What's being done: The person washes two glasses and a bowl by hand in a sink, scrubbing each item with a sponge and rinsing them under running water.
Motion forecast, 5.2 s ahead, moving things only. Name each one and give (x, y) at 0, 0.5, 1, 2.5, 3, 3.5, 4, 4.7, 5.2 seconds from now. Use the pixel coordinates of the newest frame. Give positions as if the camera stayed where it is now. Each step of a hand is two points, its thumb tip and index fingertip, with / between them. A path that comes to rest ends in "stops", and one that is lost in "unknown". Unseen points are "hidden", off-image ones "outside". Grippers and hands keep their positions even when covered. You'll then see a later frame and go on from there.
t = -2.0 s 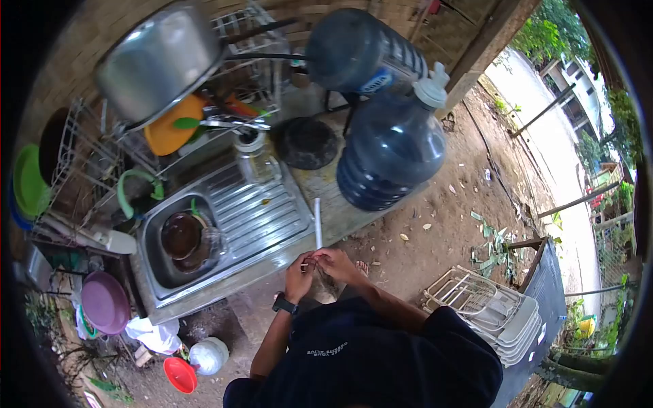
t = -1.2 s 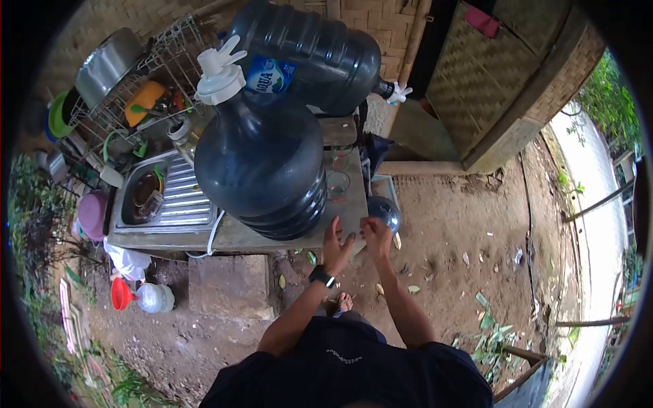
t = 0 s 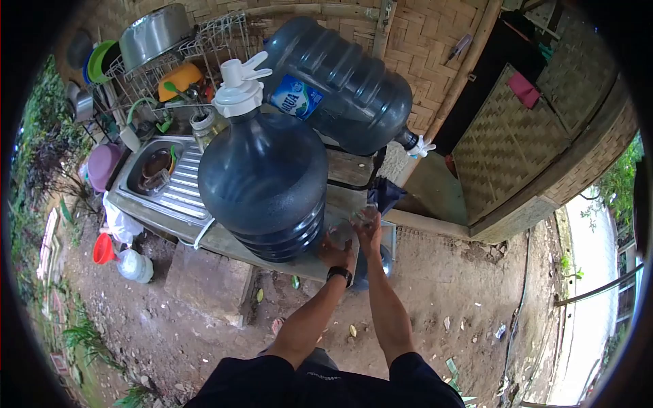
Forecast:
clear drinking glass: (340, 236) (278, 298) (150, 282) (142, 165) (147, 165) stops
clear drinking glass: (365, 217) (302, 296) (164, 275) (139, 154) (145, 155) (136, 148) stops
dark green scouring sponge: hidden hidden hidden hidden hidden hidden (150, 132) (128, 137) (128, 130)
left hand: (351, 241)/(326, 231) (291, 306)/(271, 285) (164, 291)/(149, 277) (138, 169)/(139, 174) (143, 167)/(142, 163) (138, 165)/(139, 161) (127, 158)/(129, 157) (121, 135)/(128, 136) (115, 120)/(117, 117)
right hand: (353, 222)/(366, 212) (300, 297)/(316, 282) (174, 285)/(185, 264) (140, 166)/(152, 160) (147, 168)/(158, 154) (142, 152)/(146, 147) (148, 136)/(153, 128) (128, 136)/(130, 136) (132, 128)/(130, 127)

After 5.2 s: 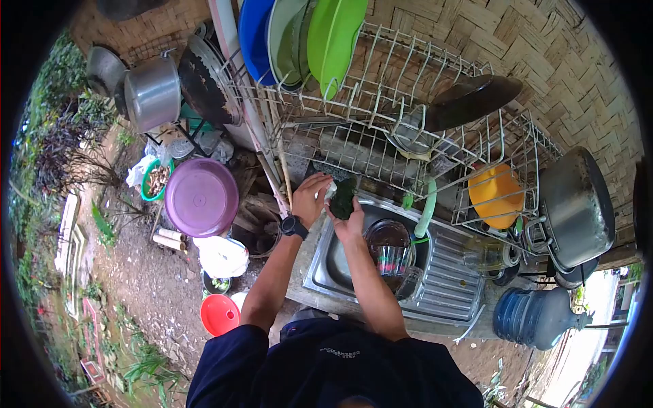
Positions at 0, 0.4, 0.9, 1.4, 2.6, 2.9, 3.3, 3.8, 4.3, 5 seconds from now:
dark green scouring sponge: (343, 199) (337, 198) (336, 199) (337, 199) (398, 224) (399, 240) (395, 244) (413, 241) (404, 237) (406, 247)
left hand: (328, 186)/(330, 178) (326, 188)/(330, 181) (325, 188)/(329, 181) (326, 187)/(330, 180) (378, 259)/(375, 254) (379, 253)/(381, 251) (384, 236)/(395, 237) (401, 228)/(410, 229) (398, 222)/(405, 220) (380, 232)/(380, 229)
right hand: (355, 199)/(344, 192) (357, 194)/(344, 184) (353, 194)/(342, 186) (352, 194)/(341, 186) (395, 215)/(400, 215) (403, 233)/(404, 226) (403, 231)/(399, 232) (408, 235)/(408, 232) (402, 232)/(399, 227) (413, 230)/(405, 229)

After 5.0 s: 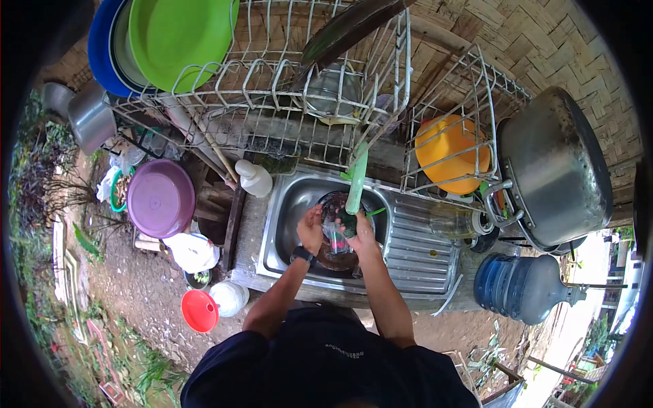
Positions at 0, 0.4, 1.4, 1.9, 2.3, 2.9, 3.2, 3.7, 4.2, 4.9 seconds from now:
clear drinking glass: (335, 239) (335, 239) (325, 224) (309, 233) (303, 226) (311, 227) (302, 239) (304, 233) (303, 231) (308, 233)
dark green scouring sponge: (348, 223) (345, 223) (328, 231) (322, 232) (317, 233) (316, 233) (314, 243) (303, 244) (307, 236) (309, 233)
left hand: (319, 210)/(320, 206) (346, 181)/(350, 180) (313, 227)/(327, 222) (298, 229)/(320, 226) (285, 218)/(308, 217) (291, 223)/(309, 223) (291, 225)/(306, 226) (291, 216)/(305, 219) (303, 221)/(307, 222) (318, 231)/(316, 231)
right hand: (353, 204)/(345, 203) (345, 206)/(344, 202) (325, 235)/(323, 220) (306, 238)/(306, 222) (310, 229)/(317, 217) (315, 230)/(322, 221) (307, 230)/(307, 232) (305, 260)/(305, 242) (303, 246)/(303, 226) (309, 253)/(305, 235)

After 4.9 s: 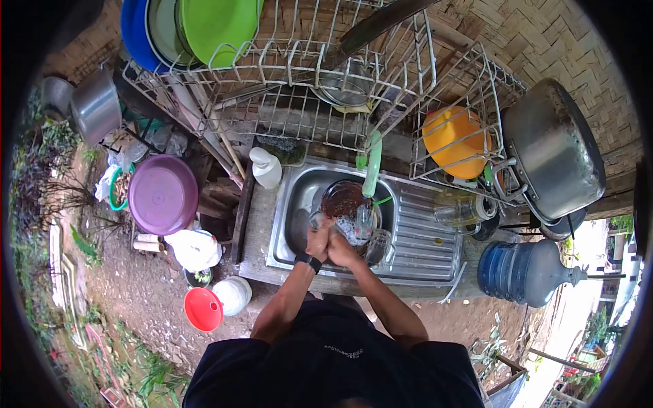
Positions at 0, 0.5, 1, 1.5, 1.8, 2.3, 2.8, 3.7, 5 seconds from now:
clear drinking glass: (320, 221) (325, 223) (331, 226) (326, 232) (326, 240) (311, 230) (313, 231) (318, 227) (394, 242)
dark green scouring sponge: (324, 219) (326, 216) (333, 220) (328, 218) (331, 215) (329, 233) (327, 233) (335, 247) (419, 238)
left hand: (330, 218)/(328, 218) (325, 221)/(324, 214) (324, 224)/(331, 228) (318, 227)/(331, 230) (318, 221)/(330, 221) (307, 218)/(317, 215) (307, 221)/(320, 219) (319, 219)/(320, 220) (400, 237)/(393, 227)
right hand: (323, 240)/(318, 223) (326, 224)/(332, 207) (330, 225)/(337, 210) (323, 223)/(329, 204) (326, 225)/(331, 213) (327, 245)/(334, 227) (333, 246)/(328, 235) (340, 239)/(333, 233) (407, 235)/(408, 234)

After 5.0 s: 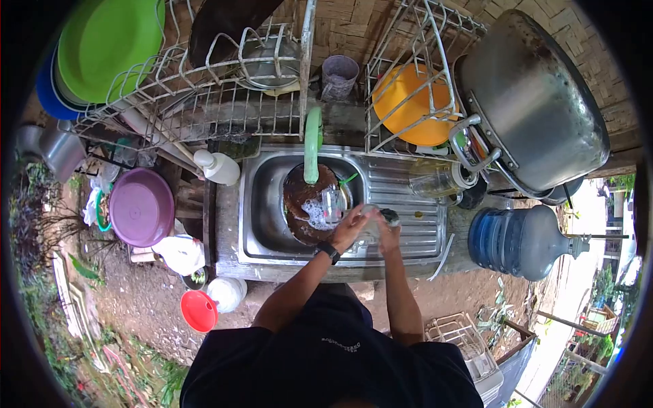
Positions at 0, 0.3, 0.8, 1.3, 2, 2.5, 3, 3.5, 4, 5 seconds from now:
clear drinking glass: (362, 223) (332, 223) (302, 219) (294, 204) (302, 181) (310, 175) (311, 184) (315, 198) (304, 183) (300, 191)
dark green scouring sponge: (389, 217) (382, 222) (364, 204) (369, 220) stops
left hand: (367, 218)/(361, 207) (328, 208)/(335, 209) (291, 204)/(301, 205) (285, 191)/(294, 193) (314, 187)/(309, 168) (304, 174)/(302, 166) (301, 179)/(310, 188) (311, 177)/(318, 176) (289, 178)/(308, 182) (290, 180)/(298, 179)
right hand: (375, 215)/(378, 213) (373, 220)/(381, 217) (359, 205)/(366, 193) (304, 172)/(303, 164) (300, 174)/(301, 171) (308, 167)/(311, 162) (313, 172)/(312, 173) (317, 193)/(314, 188) (303, 185)/(310, 174) (311, 191)/(316, 184)

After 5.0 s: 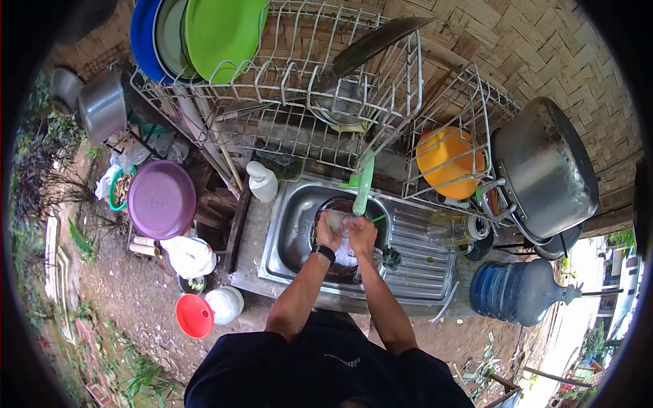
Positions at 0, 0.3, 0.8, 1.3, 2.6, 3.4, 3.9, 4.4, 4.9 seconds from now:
clear drinking glass: (336, 221) (337, 221) (342, 224) (340, 223) (343, 221) (348, 227) (345, 216) (348, 223) (347, 222)
left hand: (328, 210)/(335, 210) (334, 206)/(337, 209) (334, 207)/(338, 211) (333, 205)/(342, 208) (331, 216)/(345, 218) (335, 220)/(353, 228) (330, 204)/(347, 209) stops
right hand: (347, 223)/(351, 218) (346, 223)/(349, 223) (346, 224)/(351, 231) (346, 223)/(352, 227) (331, 227)/(351, 211) (342, 219)/(361, 217) (346, 220)/(352, 206) (345, 233)/(355, 215) (346, 231)/(359, 213)

